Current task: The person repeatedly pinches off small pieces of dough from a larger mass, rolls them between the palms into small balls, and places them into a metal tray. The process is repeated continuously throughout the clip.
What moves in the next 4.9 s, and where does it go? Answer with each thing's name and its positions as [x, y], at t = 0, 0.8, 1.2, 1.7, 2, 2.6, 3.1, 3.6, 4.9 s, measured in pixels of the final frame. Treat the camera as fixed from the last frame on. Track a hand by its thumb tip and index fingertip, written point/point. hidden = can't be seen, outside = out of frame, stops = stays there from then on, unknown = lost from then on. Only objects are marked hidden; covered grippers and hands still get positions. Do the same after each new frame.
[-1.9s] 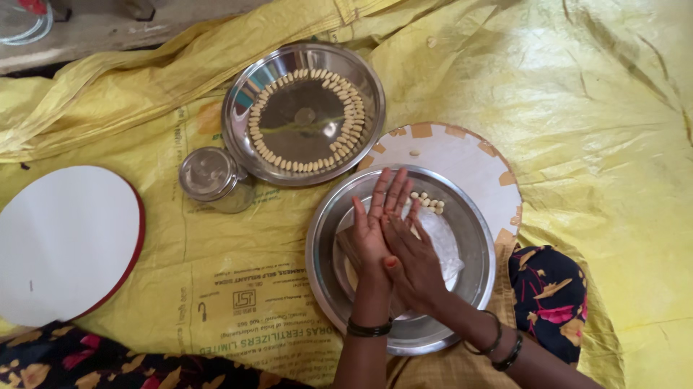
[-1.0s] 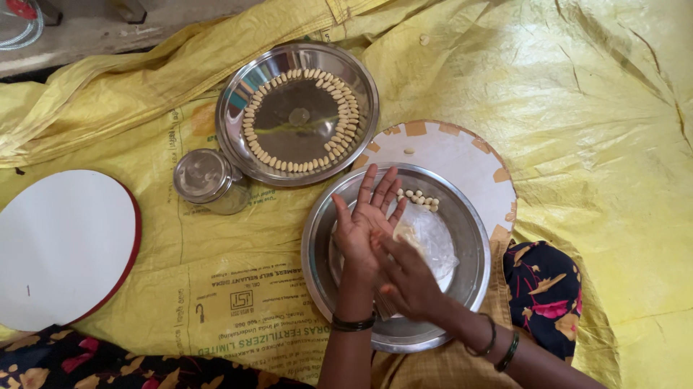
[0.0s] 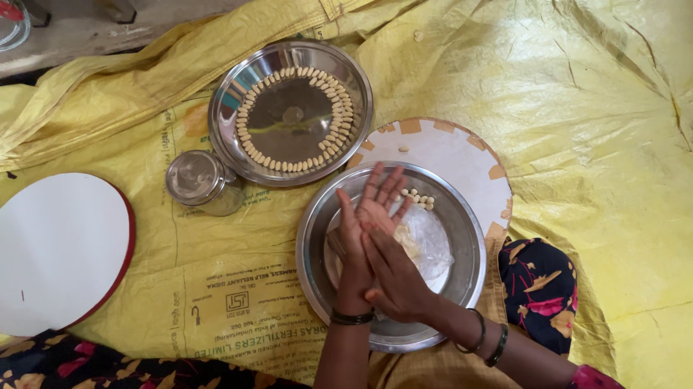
small dough ball: hidden hidden hidden [380, 216] [407, 194] [406, 193] hidden hidden hidden
left hand: [335, 191]/[382, 165] [322, 196]/[367, 167] [324, 198]/[368, 170] [346, 192]/[373, 179] [430, 252]/[427, 253] [451, 302]/[459, 292] [390, 240]/[386, 215] [405, 259]/[389, 209] [394, 255]/[388, 208]
right hand: [370, 281]/[371, 227] [358, 274]/[362, 218] [366, 266]/[368, 214] [392, 227]/[385, 215] [409, 197]/[405, 191] [407, 196]/[397, 190] [401, 231]/[392, 221] [396, 247]/[387, 233] [392, 255]/[394, 242]

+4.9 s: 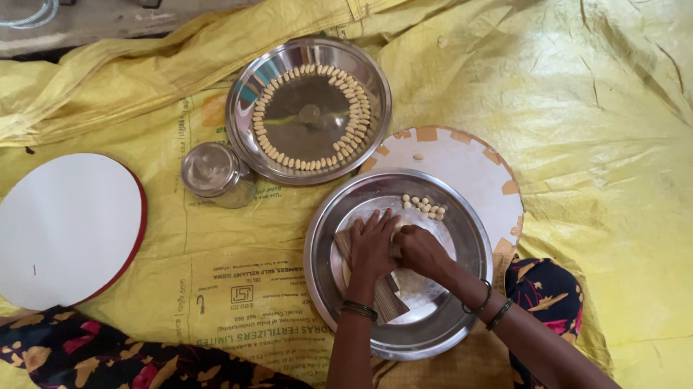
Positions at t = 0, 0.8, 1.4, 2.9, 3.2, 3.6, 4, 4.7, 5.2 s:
left hand: [401, 264]/[398, 216] [403, 262]/[395, 216] [407, 264]/[394, 215] [376, 195]/[394, 186] [347, 187]/[387, 162] [351, 185]/[394, 159] [349, 187]/[399, 158] [342, 186]/[398, 155] [338, 188]/[391, 155]
right hand: [398, 263]/[402, 251] [400, 265]/[404, 256] [403, 260]/[401, 253] [402, 221]/[398, 215] [391, 248]/[389, 224] [399, 244]/[392, 213] [394, 256]/[387, 215] [398, 268]/[389, 215] [382, 282]/[375, 225]

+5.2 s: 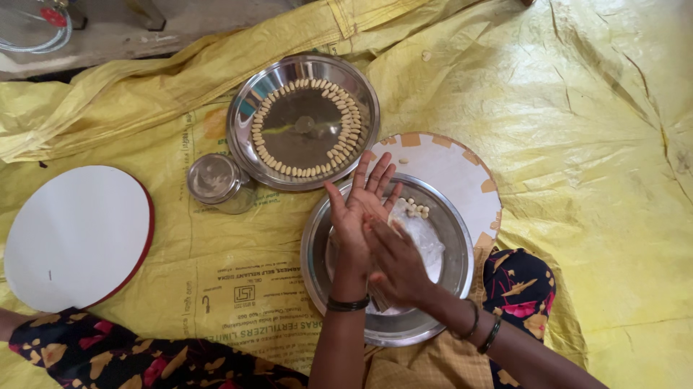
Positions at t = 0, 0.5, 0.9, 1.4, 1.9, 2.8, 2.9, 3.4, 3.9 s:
left hand: [327, 185]/[376, 154] [332, 188]/[376, 159] [338, 189]/[381, 160] [337, 182]/[385, 156] [333, 183]/[380, 155] [342, 182]/[390, 156] [336, 180]/[385, 153] [336, 180]/[382, 153] [341, 184]/[386, 158]
right hand: [367, 267]/[362, 218] [371, 250]/[377, 203] [372, 248]/[381, 200] [376, 275]/[375, 218] [370, 272]/[374, 217] [374, 255]/[377, 202] [372, 273]/[368, 219] [375, 263]/[375, 213] [377, 247]/[379, 201]

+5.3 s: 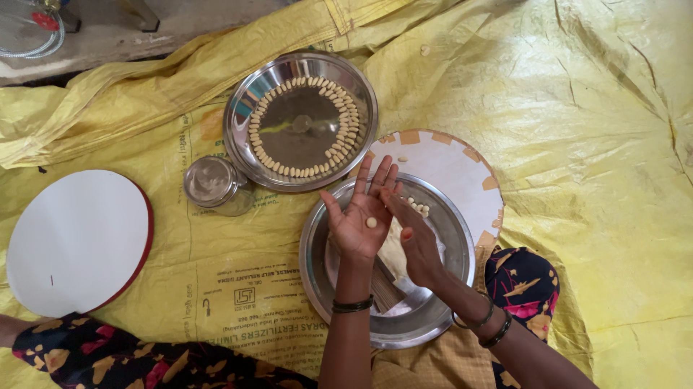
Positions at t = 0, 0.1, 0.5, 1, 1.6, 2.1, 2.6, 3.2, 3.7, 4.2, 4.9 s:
small dough ball: [371, 223] [370, 218] [371, 219] [420, 186] hidden hidden hidden hidden hidden hidden hidden
left hand: [316, 191]/[370, 157] [317, 189]/[371, 154] [320, 184]/[374, 150] [379, 188]/[368, 173] [395, 237]/[372, 203] [395, 229]/[372, 199] [398, 233]/[368, 196] [385, 234]/[358, 198] [382, 233]/[370, 200] [383, 233]/[370, 199] [383, 231]/[375, 200]
right hand: [405, 234]/[385, 200] [388, 244]/[378, 208] [385, 231]/[373, 211] [418, 193]/[416, 181] [409, 192]/[406, 183] [416, 187]/[411, 176] [396, 211]/[390, 203] [386, 229]/[379, 216] [381, 229]/[376, 222] [384, 231]/[376, 221] [384, 225]/[377, 215]

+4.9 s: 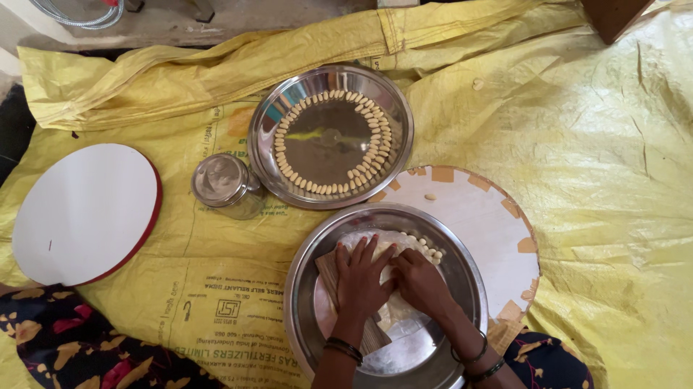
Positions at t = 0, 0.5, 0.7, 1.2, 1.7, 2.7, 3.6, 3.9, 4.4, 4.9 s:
small dough ball: hidden hidden hidden [401, 266] [409, 249] [410, 247] [406, 242] [390, 240] hidden hidden
left hand: [395, 281]/[394, 246] [396, 280]/[394, 245] [397, 280]/[395, 246] [401, 277]/[396, 246] [402, 278]/[396, 246] [402, 279]/[393, 248] [396, 276]/[391, 249] [378, 228]/[378, 210] [356, 205]/[398, 189] [347, 205]/[391, 190]
right hand: [397, 275]/[391, 263] [398, 276]/[393, 264] [399, 277]/[397, 262] [404, 269]/[403, 260] [411, 252]/[405, 244] [410, 247]/[403, 237] [408, 242]/[400, 232] [392, 245]/[388, 231] [394, 282]/[383, 247] [390, 270]/[380, 239]

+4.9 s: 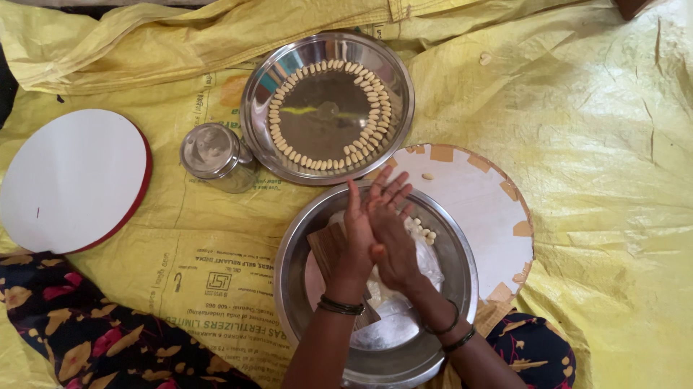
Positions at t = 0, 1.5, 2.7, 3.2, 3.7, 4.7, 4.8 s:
left hand: [342, 177]/[390, 163] [351, 177]/[398, 161] [355, 180]/[403, 167] [353, 178]/[404, 165] [358, 178]/[402, 169] [397, 259]/[390, 218] [396, 260]/[389, 218]
right hand: [384, 247]/[376, 215] [397, 253]/[390, 218] [396, 267]/[389, 226] [404, 252]/[401, 215] [394, 239]/[394, 225] [432, 220]/[423, 208] [423, 222]/[415, 211]

